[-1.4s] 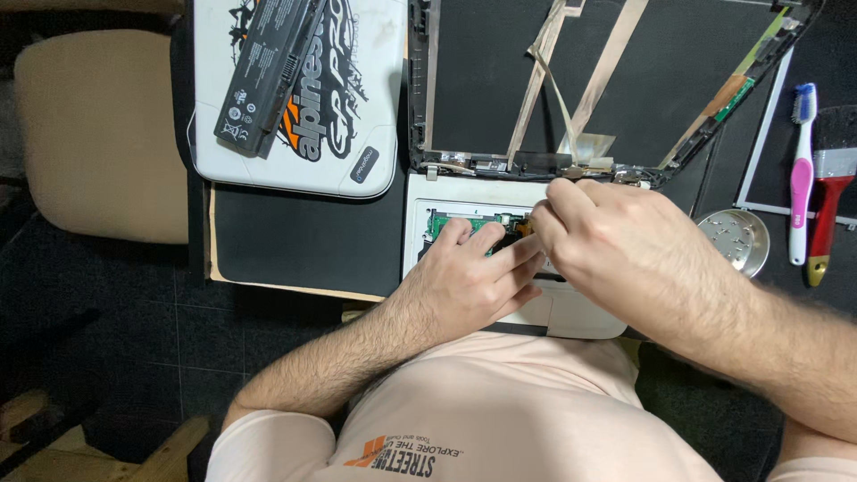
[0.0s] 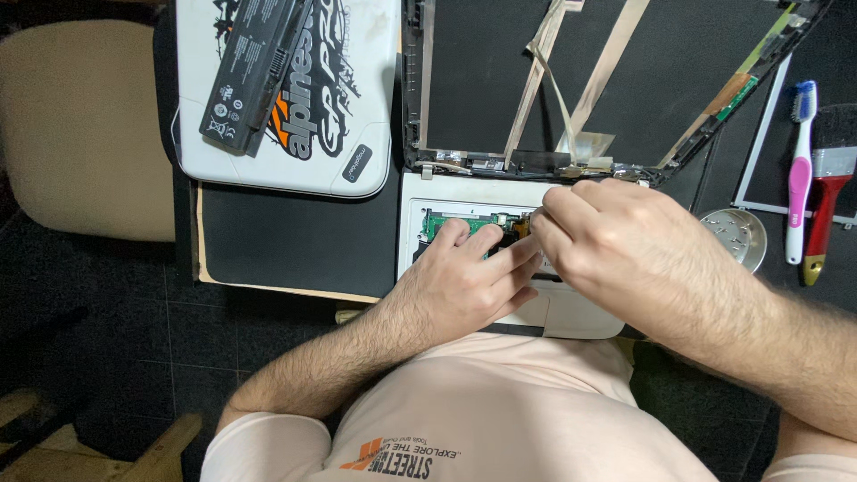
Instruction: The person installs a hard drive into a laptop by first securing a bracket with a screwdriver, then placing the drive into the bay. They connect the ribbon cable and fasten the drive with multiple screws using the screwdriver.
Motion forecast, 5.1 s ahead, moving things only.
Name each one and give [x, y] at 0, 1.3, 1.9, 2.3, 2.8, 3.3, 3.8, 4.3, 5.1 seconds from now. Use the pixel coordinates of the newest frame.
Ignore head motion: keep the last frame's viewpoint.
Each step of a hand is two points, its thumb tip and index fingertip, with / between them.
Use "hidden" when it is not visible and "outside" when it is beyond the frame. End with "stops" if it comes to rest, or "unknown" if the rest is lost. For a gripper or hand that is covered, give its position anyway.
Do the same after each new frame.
orange and red screwdriver: hidden [608, 237] [590, 233] [591, 232] [589, 234] [587, 236] stops
left hand: [539, 285]/[534, 251] [531, 300]/[518, 256] [534, 297]/[517, 255] [531, 295]/[517, 258] [531, 295]/[516, 254] [528, 295]/[515, 253] [528, 295]/[519, 250] stops
right hand: [583, 222]/[575, 242] [581, 231]/[587, 223] [567, 227]/[582, 222] [569, 223]/[582, 221] [569, 230]/[587, 221] [566, 229]/[583, 224] [565, 233]/[585, 227] [558, 232]/[582, 226] [555, 235]/[582, 228]

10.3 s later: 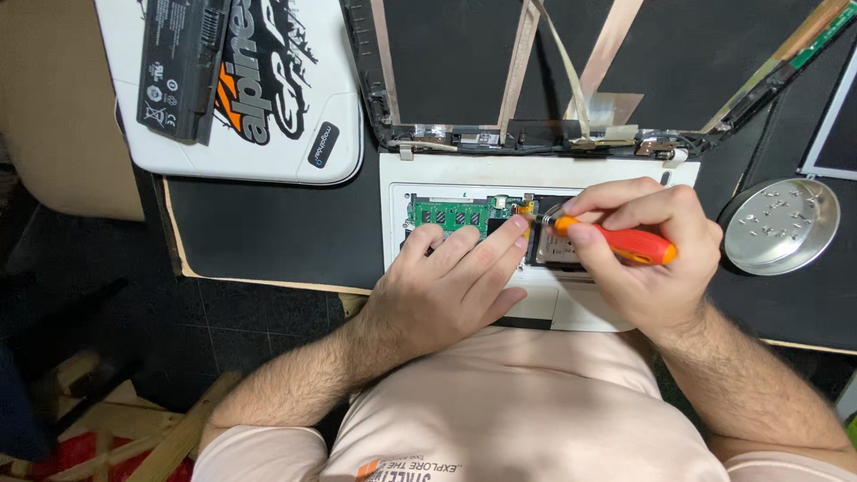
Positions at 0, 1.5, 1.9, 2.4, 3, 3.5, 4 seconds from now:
right hand: [569, 221]/[614, 224] [552, 217]/[619, 222] [556, 216]/[624, 225] [553, 220]/[619, 227] stops

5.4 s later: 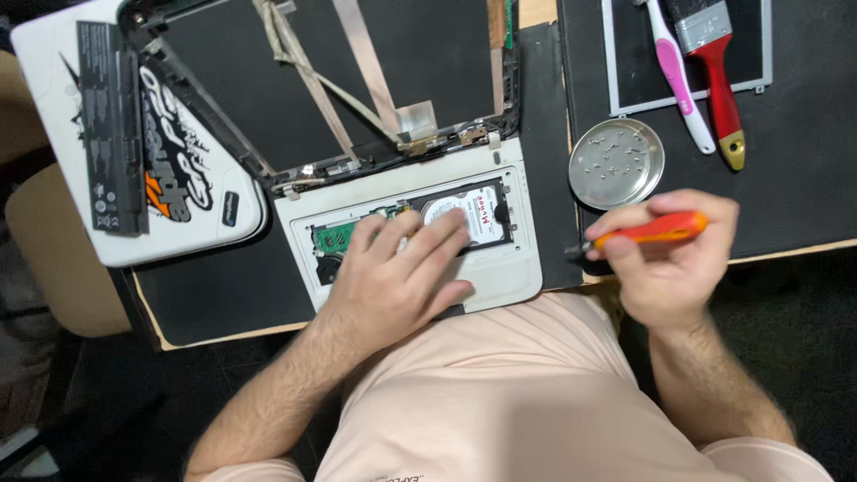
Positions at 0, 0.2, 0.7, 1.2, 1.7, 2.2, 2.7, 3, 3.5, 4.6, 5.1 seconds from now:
orange and red screwdriver: [643, 234] [705, 178] [695, 152] [686, 153] [693, 150] [689, 150] [589, 234] [583, 223] stops
left hand: [474, 284]/[461, 232] [499, 262]/[498, 222] [508, 237]/[495, 214] [504, 240]/[494, 213] [506, 234]/[492, 216] [505, 235]/[489, 217] [497, 226]/[482, 233] [487, 225]/[476, 248] [502, 240]/[500, 241] [507, 264]/[497, 251] [507, 256]/[494, 253]
right hand: [612, 239]/[664, 213] [664, 172]/[729, 153] [658, 144]/[738, 120] [650, 143]/[727, 122] [659, 140]/[735, 120] [652, 141]/[731, 125] [561, 227]/[623, 215] [555, 218]/[615, 204] [549, 216]/[608, 201] [543, 223]/[604, 210] [548, 220]/[604, 208]

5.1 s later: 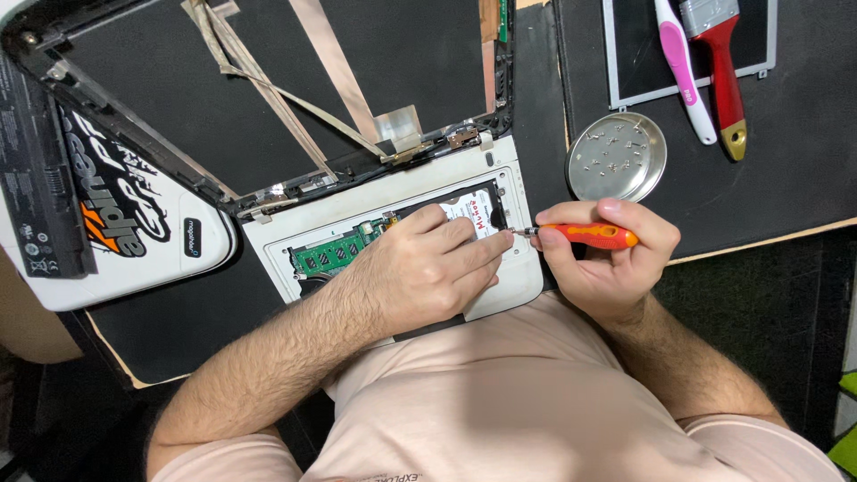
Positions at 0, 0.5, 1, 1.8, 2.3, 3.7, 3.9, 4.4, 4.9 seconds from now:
orange and red screwdriver: [580, 234] [584, 218] [581, 209] [592, 224] [585, 216] [595, 222] [594, 236] stops
left hand: [505, 268]/[490, 264] [496, 256]/[484, 262] [495, 270]/[484, 256] [489, 255]/[481, 259] [492, 257]/[485, 255] [488, 245]/[481, 260] [483, 226]/[501, 236] [496, 232]/[497, 245] [513, 249]/[499, 244]
right hand: [546, 225]/[609, 216] [550, 215]/[618, 188] [549, 205]/[615, 178] [560, 226]/[629, 195] [557, 214]/[621, 191] [561, 217]/[632, 187] [558, 242]/[633, 202] [557, 242]/[633, 208] [556, 250]/[638, 219]

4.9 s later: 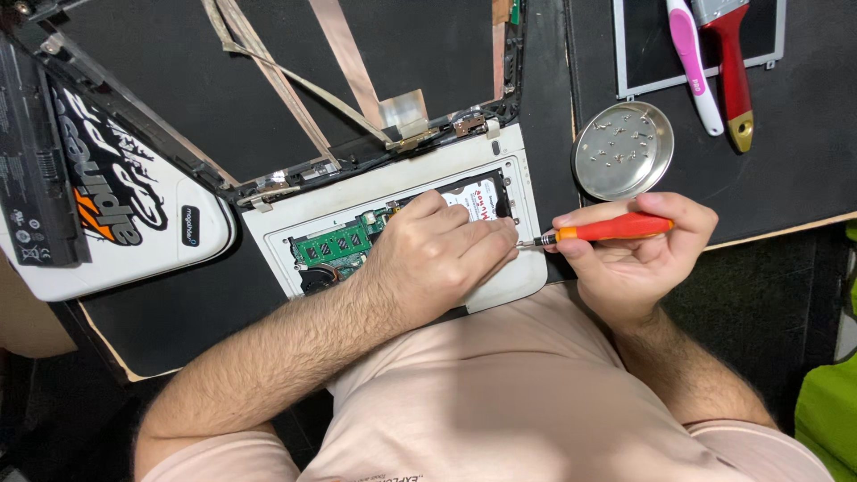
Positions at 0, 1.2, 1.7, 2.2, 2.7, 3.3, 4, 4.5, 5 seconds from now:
orange and red screwdriver: [601, 232] [590, 209] [587, 211] [581, 217] [567, 236] [556, 230] [551, 232] stops
left hand: [519, 240]/[505, 235] [488, 248]/[501, 245] [493, 246]/[500, 247] [493, 245]/[500, 245] [494, 249]/[501, 248] [492, 248]/[502, 247] stops
right hand: [562, 241]/[646, 210] [557, 212]/[659, 163] [556, 213]/[653, 168] [547, 220]/[641, 185] [549, 247]/[615, 223] [539, 231]/[595, 229] [538, 239]/[579, 235] [524, 235]/[570, 243] [536, 251]/[572, 245]

